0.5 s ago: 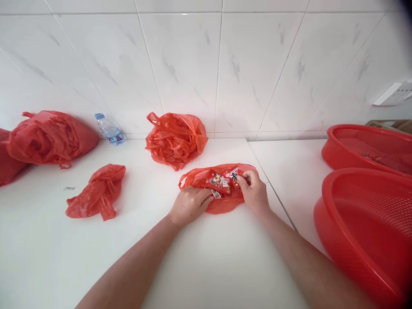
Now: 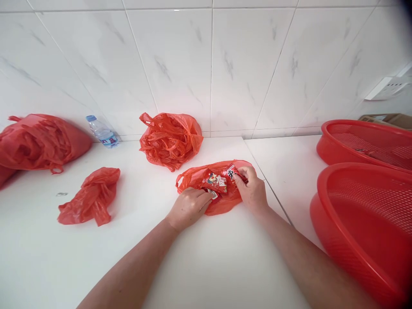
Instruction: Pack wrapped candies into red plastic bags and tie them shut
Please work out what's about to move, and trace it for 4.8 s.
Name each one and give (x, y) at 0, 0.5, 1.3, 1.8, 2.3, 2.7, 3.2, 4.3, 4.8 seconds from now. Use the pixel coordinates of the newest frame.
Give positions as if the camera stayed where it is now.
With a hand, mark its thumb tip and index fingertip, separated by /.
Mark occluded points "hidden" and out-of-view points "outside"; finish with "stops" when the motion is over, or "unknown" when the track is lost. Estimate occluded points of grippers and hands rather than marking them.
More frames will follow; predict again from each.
bunch of red wrapped candies: (220, 182) (218, 183) (221, 186) (224, 189) (222, 188) (219, 188) (221, 188) (221, 184) (221, 184)
left hand: (208, 198)/(212, 199) (209, 199)/(215, 198) (208, 199)/(211, 203) (206, 199)/(212, 201) (206, 200)/(215, 193) (209, 200)/(213, 202) (209, 199)/(215, 200) (199, 192)/(205, 178) (196, 191)/(202, 176)
right hand: (236, 176)/(236, 171) (226, 191)/(216, 177) (235, 179)/(232, 171) (238, 179)/(238, 170) (239, 175)/(238, 170) (220, 197)/(215, 181) (227, 186)/(223, 177) (217, 197)/(214, 186) (218, 195)/(217, 191)

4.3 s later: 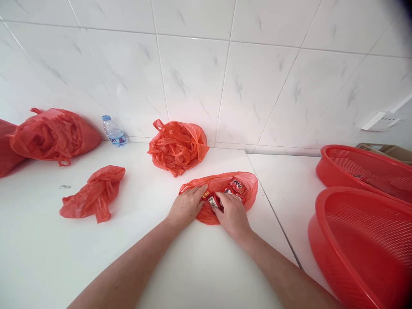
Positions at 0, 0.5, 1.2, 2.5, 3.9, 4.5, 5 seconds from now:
right hand: (217, 207)/(215, 195) (219, 204)/(218, 200) (220, 200)/(222, 202) (219, 200)/(217, 190) (238, 190)/(233, 186) (242, 193)/(241, 184) (224, 198)/(225, 190)

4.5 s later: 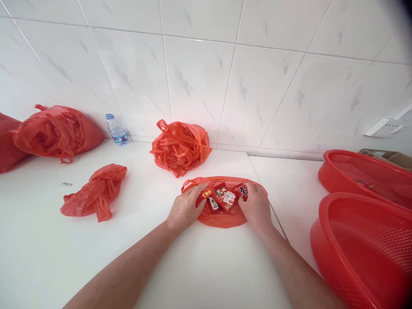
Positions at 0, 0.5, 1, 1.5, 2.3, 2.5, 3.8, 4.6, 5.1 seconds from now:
red plastic bag: (223, 202) (224, 199) (223, 199) (224, 198) (224, 199) (224, 199) (222, 209) (220, 211) (221, 208)
bunch of red wrapped candies: (224, 197) (221, 197) (220, 196) (223, 195) (223, 195) (225, 194) (224, 206) (223, 204) (223, 201)
left hand: (202, 200)/(206, 185) (203, 199)/(207, 186) (203, 199)/(208, 187) (205, 202)/(213, 190) (200, 196)/(203, 184) (199, 198)/(204, 188) (196, 199)/(206, 190) (203, 198)/(209, 191) (203, 199)/(209, 194)
right hand: (244, 195)/(243, 187) (226, 200)/(227, 192) (226, 198)/(229, 186) (221, 202)/(220, 187) (222, 202)/(220, 203) (215, 212)/(211, 204) (200, 242)/(210, 243) (217, 222)/(219, 222) (218, 226)/(220, 226)

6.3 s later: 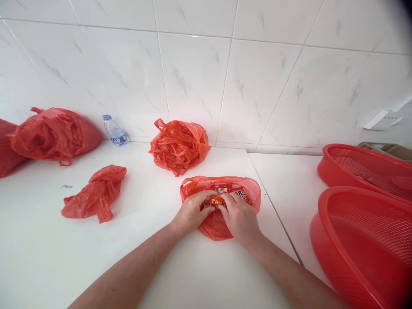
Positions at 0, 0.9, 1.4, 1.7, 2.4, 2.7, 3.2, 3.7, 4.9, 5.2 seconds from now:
left hand: (211, 206)/(216, 196) (213, 203)/(210, 210) (211, 201)/(202, 212) (212, 200)/(202, 212) (213, 207)/(214, 207) (212, 208)/(214, 208) (211, 205)/(211, 204) (212, 206)/(216, 198) (208, 205)/(215, 204) (208, 206)/(217, 201)
right hand: (221, 204)/(220, 198) (217, 208)/(218, 213) (215, 207)/(221, 218) (215, 207)/(223, 220) (219, 204)/(225, 216) (218, 206)/(226, 218) (220, 206)/(218, 202) (226, 204)/(221, 200) (225, 205)/(227, 213) (225, 206)/(229, 214)

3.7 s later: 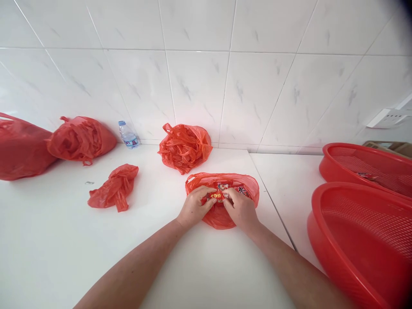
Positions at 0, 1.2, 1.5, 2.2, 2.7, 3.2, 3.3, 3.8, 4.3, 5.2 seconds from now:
bunch of red wrapped candies: (222, 192) (224, 194) (224, 193) (223, 193) (221, 194) (221, 197) (222, 197) (221, 204) (226, 202) (226, 197)
left hand: (215, 199)/(218, 192) (211, 199)/(217, 198) (211, 199)/(219, 195) (208, 197)/(209, 181) (197, 193)/(205, 190) (201, 193)/(206, 189) (201, 193)/(207, 189) (203, 192)/(208, 190) (219, 218)/(223, 195) (202, 195)/(211, 185)
right hand: (227, 198)/(223, 195) (226, 198)/(228, 206) (226, 200)/(230, 207) (222, 205)/(231, 212) (227, 195)/(232, 184) (229, 196)/(233, 196) (231, 195)/(234, 196) (239, 189)/(236, 189) (238, 190)/(235, 183) (235, 194)/(231, 185)

